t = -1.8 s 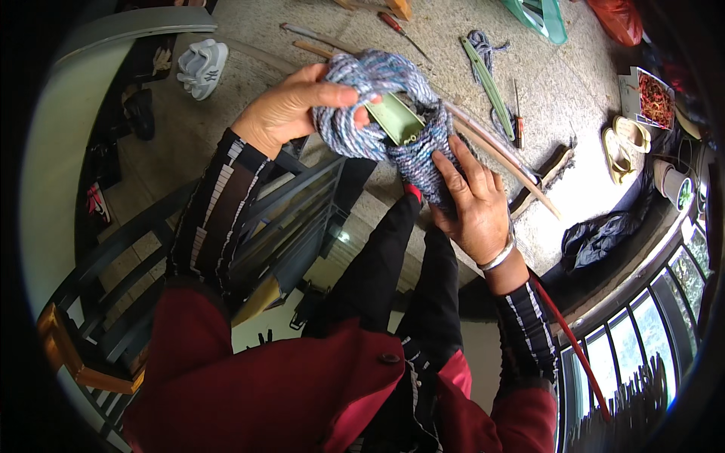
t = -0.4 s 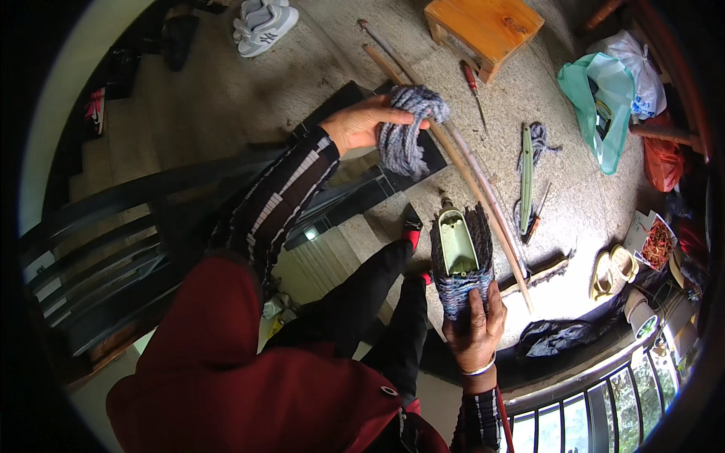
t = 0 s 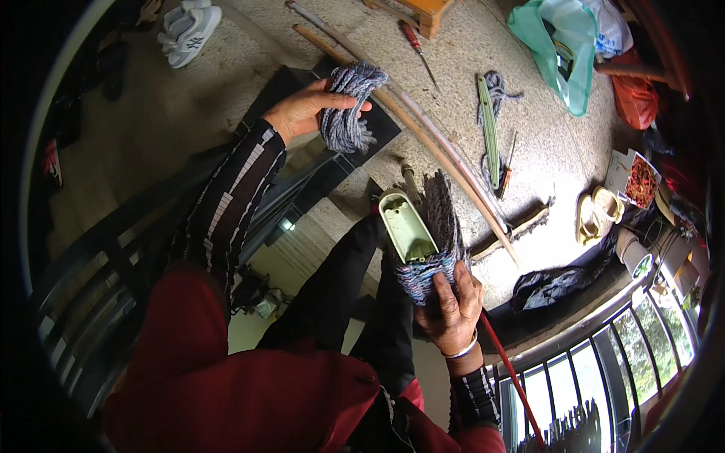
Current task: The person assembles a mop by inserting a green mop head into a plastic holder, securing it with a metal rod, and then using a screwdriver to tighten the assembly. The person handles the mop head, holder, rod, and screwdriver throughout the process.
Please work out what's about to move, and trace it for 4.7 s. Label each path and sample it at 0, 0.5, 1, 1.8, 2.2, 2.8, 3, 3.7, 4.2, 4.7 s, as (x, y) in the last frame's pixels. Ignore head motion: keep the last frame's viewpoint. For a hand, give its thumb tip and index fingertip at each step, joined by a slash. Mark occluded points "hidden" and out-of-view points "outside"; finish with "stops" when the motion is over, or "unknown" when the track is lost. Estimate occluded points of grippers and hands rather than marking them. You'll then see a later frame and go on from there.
green plastic mop holder: (415, 240) (383, 251) (407, 242) (430, 211) (481, 228) (517, 269) (535, 263) (530, 228) (533, 226) (537, 224)
blue-grey mop yarn bundle: (349, 104) (429, 93) (426, 98) (425, 125) (394, 153) (439, 224) (451, 222) (377, 158) (312, 129) (306, 107)
blue-grey mop yarn bundle: (428, 270) (411, 272) (420, 273) (440, 246) (477, 261) (502, 297) (514, 289) (501, 252) (503, 253) (503, 243)
left hand: (354, 100)/(368, 83) (404, 76)/(423, 59) (421, 112)/(433, 91) (391, 124)/(401, 105) (362, 154)/(373, 128) (403, 218)/(415, 179) (406, 222)/(417, 179) (367, 164)/(381, 138) (317, 109)/(334, 91) (311, 123)/(316, 115)
right hand: (421, 301)/(435, 275) (413, 314)/(422, 284) (416, 306)/(430, 278) (423, 292)/(455, 258) (453, 294)/(495, 272) (478, 319)/(515, 305) (487, 310)/(527, 298) (478, 280)/(516, 262) (485, 287)/(521, 265) (487, 285)/(524, 261)

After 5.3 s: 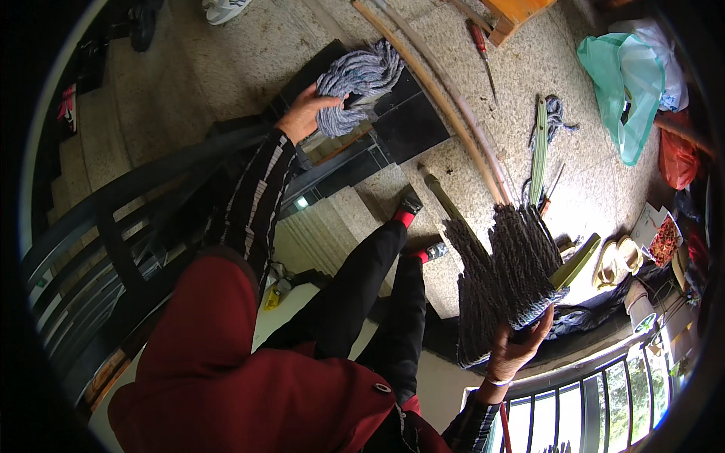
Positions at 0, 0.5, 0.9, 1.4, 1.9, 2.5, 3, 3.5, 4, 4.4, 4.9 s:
green plastic mop holder: (570, 267) (570, 271) (569, 267) (570, 266) (566, 267) (564, 261) (529, 236) (505, 240) (492, 242) (468, 206) (461, 182)
blue-grey mop yarn bundle: (353, 84) (337, 63) (320, 72) (323, 74) (315, 72) (327, 71) (338, 88) stops
blue-grey mop yarn bundle: (532, 277) (531, 279) (528, 274) (527, 272) (524, 273) (520, 275) (513, 273) (492, 276) (494, 282) (486, 252) (472, 236)
blue-grey mop yarn bundle: hidden hidden hidden hidden hidden hidden hidden hidden hidden (499, 296) (507, 283)
blue-grey mop yarn bundle: hidden hidden hidden hidden hidden hidden hidden hidden hidden (496, 329) (508, 315)
left hand: (337, 99)/(341, 84) (316, 66)/(326, 59) (289, 91)/(289, 73) (294, 100)/(289, 80) (284, 86)/(286, 74) (294, 98)/(281, 64) (488, 216)/(504, 186) (474, 316)/(500, 260) (477, 330)/(497, 285) (465, 291)/(484, 250) (444, 293)/(474, 232)
right hand: (508, 322)/(550, 303) (506, 324)/(550, 306) (504, 321)/(548, 302) (505, 324)/(549, 302) (504, 325)/(547, 301) (498, 323)/(544, 300) (478, 303)/(540, 285) (464, 306)/(528, 287) (472, 316)/(535, 296) (463, 328)/(542, 307) unknown

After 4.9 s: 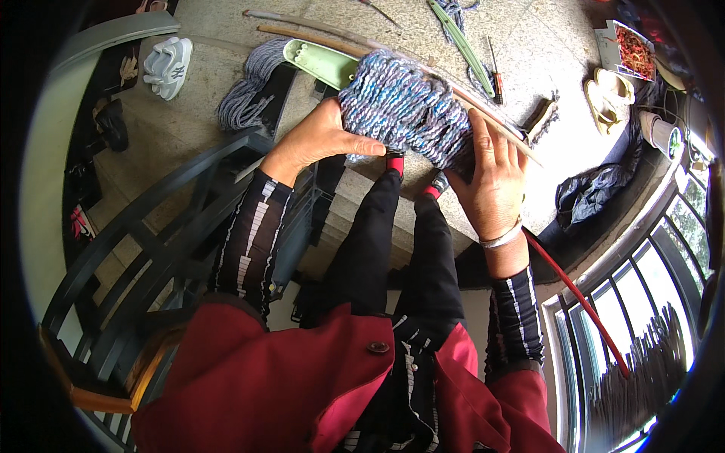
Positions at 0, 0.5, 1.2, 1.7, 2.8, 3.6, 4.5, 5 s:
green plastic mop holder: (334, 69) (341, 46) (354, 40) (351, 48) (407, 103) (438, 83) (503, 94) (514, 108)
blue-grey mop yarn bundle: (377, 100) (389, 77) (399, 79) (400, 80) (354, 96) (210, 68) (209, 40) (199, 54)
blue-grey mop yarn bundle: (436, 118) (439, 106) (451, 106) (456, 115) (447, 127) (473, 131) (506, 146) (510, 156)
blue-grey mop yarn bundle: (464, 147) (469, 132) (479, 134) (481, 140) (470, 153) (492, 159) hidden hidden
left hand: (383, 153)/(386, 100) (404, 130)/(406, 94) (408, 118)/(416, 96) (402, 127)/(408, 98) (350, 70)/(375, 71) (136, 82)/(159, 49) (189, 29)/(196, 23) (196, 46)/(202, 46)

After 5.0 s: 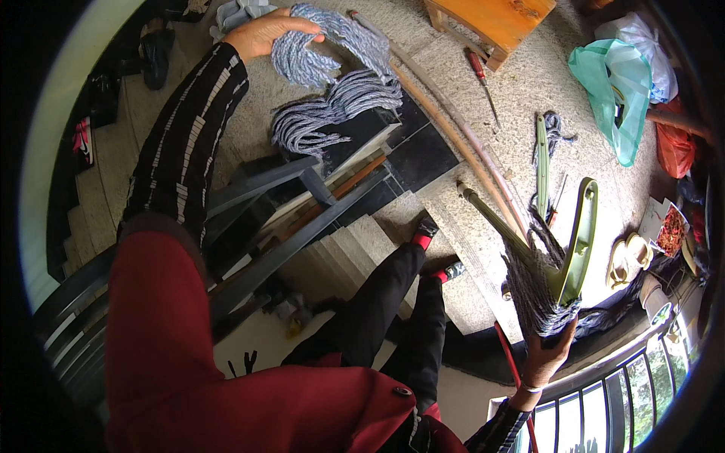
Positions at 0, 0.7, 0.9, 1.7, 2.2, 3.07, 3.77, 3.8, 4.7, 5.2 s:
green plastic mop holder: (570, 272) (580, 272) (585, 271) (541, 235) (532, 254) (516, 273) (507, 278) (508, 279) (534, 288) (545, 288)
blue-grey mop yarn bundle: (317, 43) (298, 82) (301, 84) (358, 100) stops
blue-grey mop yarn bundle: (546, 308) (548, 301) (550, 302) (543, 293) (543, 318) (521, 335) (530, 354) (532, 359) (420, 367) (359, 207)
blue-grey mop yarn bundle: hidden hidden hidden (538, 323) (523, 330) (505, 346) hidden hidden (506, 343) (508, 329)
left hand: (316, 29)/(320, 31) (277, 106)/(277, 107) (284, 112)/(285, 112) (438, 157)/(450, 139) (507, 313)/(524, 254) (490, 338)/(505, 320) (494, 361)/(495, 354) (495, 365)/(496, 360) (412, 451)/(410, 437) (340, 232)/(344, 229)
right hand: (536, 332)/(575, 312) (545, 333)/(585, 313) (548, 332)/(588, 314) (521, 317)/(573, 287) (505, 323)/(563, 302) (488, 342)/(542, 316) (488, 339)/(536, 316) (490, 338)/(536, 317) (489, 338)/(547, 317) (499, 333)/(548, 316)

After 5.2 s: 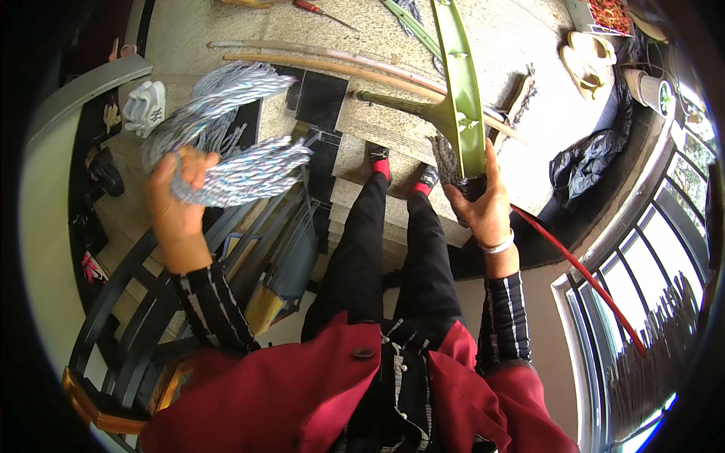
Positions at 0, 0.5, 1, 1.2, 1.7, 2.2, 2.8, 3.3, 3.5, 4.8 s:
green plastic mop holder: (462, 111) (465, 113) (483, 110) (497, 112) (530, 120) (539, 131) (445, 103) (400, 124) (397, 119) (380, 148)
blue-grey mop yarn bundle: (210, 147) (283, 128) (295, 105) (286, 90) (310, 90) (343, 97) (333, 101) stops
blue-grey mop yarn bundle: (455, 176) (444, 169) (457, 167) (469, 161) (481, 164) (492, 172) (466, 175) (490, 181) (501, 161) (520, 128)
left hand: (167, 158)/(181, 158) (292, 128)/(300, 116) (311, 106)/(317, 100) (290, 93)/(296, 82) (350, 112)/(347, 110) (389, 130)/(378, 121) (408, 132)/(398, 91) (426, 156)/(430, 128) (416, 147)/(413, 110) (414, 162)/(401, 128)
right hand: (451, 186)/(492, 138) (458, 188)/(490, 138) (481, 192)/(511, 143) (495, 193)/(523, 144) (513, 191)/(541, 143) (517, 203)/(555, 159) (475, 186)/(491, 123) (503, 191)/(510, 143) (574, 178)/(567, 151) (510, 181)/(506, 129)

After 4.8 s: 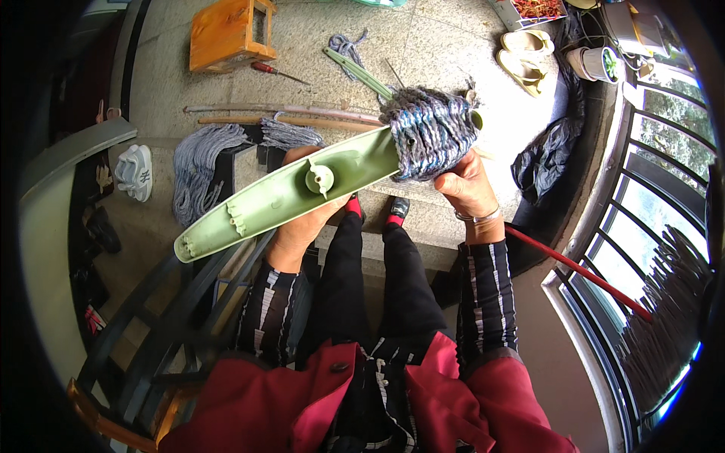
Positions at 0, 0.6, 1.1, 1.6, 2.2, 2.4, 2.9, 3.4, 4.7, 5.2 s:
green plastic mop holder: (321, 179) (312, 169) (290, 155) (281, 152) (243, 154) (245, 153) (239, 128) (274, 90) (377, 172) (381, 212)
blue-grey mop yarn bundle: (431, 134) (423, 162) (497, 183) (428, 195) (370, 171) (379, 165) (393, 160) (383, 152) stops
left hand: (351, 185)/(335, 159) (339, 175)/(323, 146) (312, 164)/(293, 130) (306, 158)/(292, 133) (265, 160)/(254, 138) (263, 166)/(250, 142) (258, 142)/(245, 114) (274, 98)/(296, 94) (390, 217)/(407, 170) (410, 238)/(414, 193)
right hand: (431, 182)/(424, 139) (424, 214)/(408, 196) (509, 194)/(498, 181) (423, 213)/(422, 214) (369, 207)/(385, 204) (399, 195)/(410, 188) (416, 173)/(434, 163) (352, 222)/(353, 204) (396, 256)/(390, 242) (464, 220)/(466, 214)

